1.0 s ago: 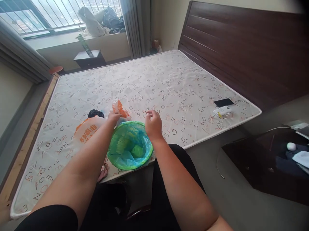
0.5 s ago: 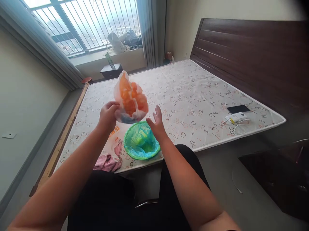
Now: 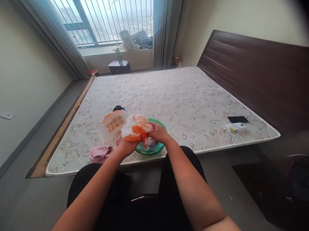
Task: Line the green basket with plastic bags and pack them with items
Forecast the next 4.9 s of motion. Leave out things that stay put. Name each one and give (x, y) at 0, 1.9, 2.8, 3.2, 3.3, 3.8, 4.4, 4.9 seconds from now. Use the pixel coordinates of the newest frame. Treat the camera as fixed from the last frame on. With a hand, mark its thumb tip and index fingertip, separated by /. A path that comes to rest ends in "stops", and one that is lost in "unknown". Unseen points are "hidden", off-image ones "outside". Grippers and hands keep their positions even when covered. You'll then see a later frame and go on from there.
green plastic basket: (154, 140) (149, 140) (142, 140) (140, 138) (140, 138) (134, 140) (135, 139) (131, 141)
blue drawstring plastic bag: (154, 140) (149, 138) (142, 140) (139, 139) (139, 138) (135, 139) (138, 137) (136, 136)
crumpled orange and white plastic bag: (137, 130) (130, 145) (133, 147) stops
left hand: (139, 138)/(138, 133) (137, 145)/(132, 132) (135, 154)/(136, 152) (129, 149)/(129, 149) (125, 147)/(123, 148) (122, 143)/(118, 137) (127, 144)/(121, 134) (129, 145)/(122, 134)
right hand: (147, 133)/(144, 125) (151, 130)/(149, 126) (155, 142)/(156, 144) unknown

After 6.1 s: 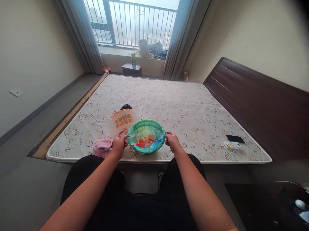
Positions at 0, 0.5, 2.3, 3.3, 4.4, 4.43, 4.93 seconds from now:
blue drawstring plastic bag: (147, 137) (147, 137) (153, 145) (154, 146) (152, 136) stops
left hand: (128, 135)/(124, 131) (131, 136)/(126, 132) (135, 142)/(134, 135) (137, 142)/(135, 139) (134, 124)/(135, 123) (133, 122)/(135, 121) (141, 124)/(144, 124)
right hand: (165, 136)/(165, 133) (164, 132)/(166, 131) (169, 129)/(171, 131) (181, 128)/(184, 125) (177, 122)/(177, 121) (178, 121)/(178, 120) (166, 113)/(165, 109)

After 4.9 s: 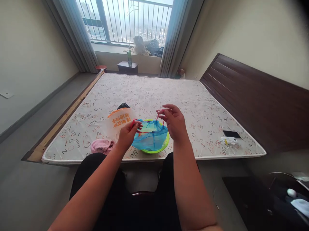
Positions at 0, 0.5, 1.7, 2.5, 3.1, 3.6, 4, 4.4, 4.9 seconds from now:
left hand: (139, 123)/(142, 123) (141, 129)/(141, 131) unknown
right hand: (164, 111)/(163, 108) (147, 129)/(141, 117) (152, 121)/(149, 123) (175, 109)/(173, 110) (164, 113)/(161, 112) (153, 115)/(154, 108) (157, 111)/(157, 109) (168, 107)/(166, 109) (164, 111)/(165, 111)

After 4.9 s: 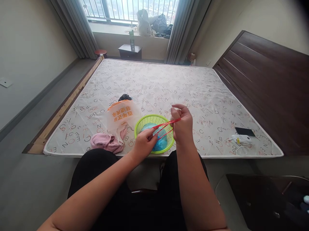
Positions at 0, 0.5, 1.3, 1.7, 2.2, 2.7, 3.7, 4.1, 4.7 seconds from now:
left hand: (158, 134)/(160, 132) (164, 141)/(161, 147) (152, 126)/(155, 128) (150, 124)/(152, 126) (145, 122)/(147, 124) (150, 124)/(150, 128) (152, 126)/(151, 131) (152, 128)/(153, 126) (152, 125)/(151, 123)
right hand: (172, 107)/(173, 107) (164, 109)/(165, 110) (168, 117)/(169, 121) (150, 138)/(154, 137) (158, 136)/(152, 132) (150, 129)/(147, 129) (150, 133)/(150, 129) (152, 131)/(151, 127) (154, 125)/(152, 125)

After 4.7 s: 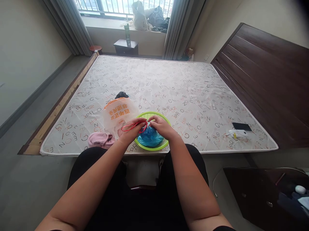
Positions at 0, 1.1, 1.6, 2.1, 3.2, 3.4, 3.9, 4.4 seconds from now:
left hand: (147, 123)/(147, 120) (147, 122)/(152, 122) (142, 118)/(146, 120) unknown
right hand: (150, 122)/(148, 122) (149, 126)/(150, 125) (154, 117)/(154, 122) (168, 107)/(169, 116) (175, 107)/(173, 110) (169, 108)/(165, 107) (154, 114)/(146, 111) (154, 115)/(153, 111)

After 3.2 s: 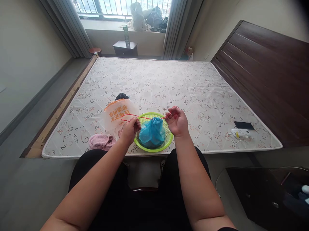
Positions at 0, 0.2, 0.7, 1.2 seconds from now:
left hand: (138, 117)/(137, 122) (141, 117)/(142, 117) (152, 127)/(153, 119) (144, 119)/(146, 124)
right hand: (176, 108)/(174, 111) (170, 108)/(166, 107) (155, 115)/(147, 112) (155, 116)/(153, 112)

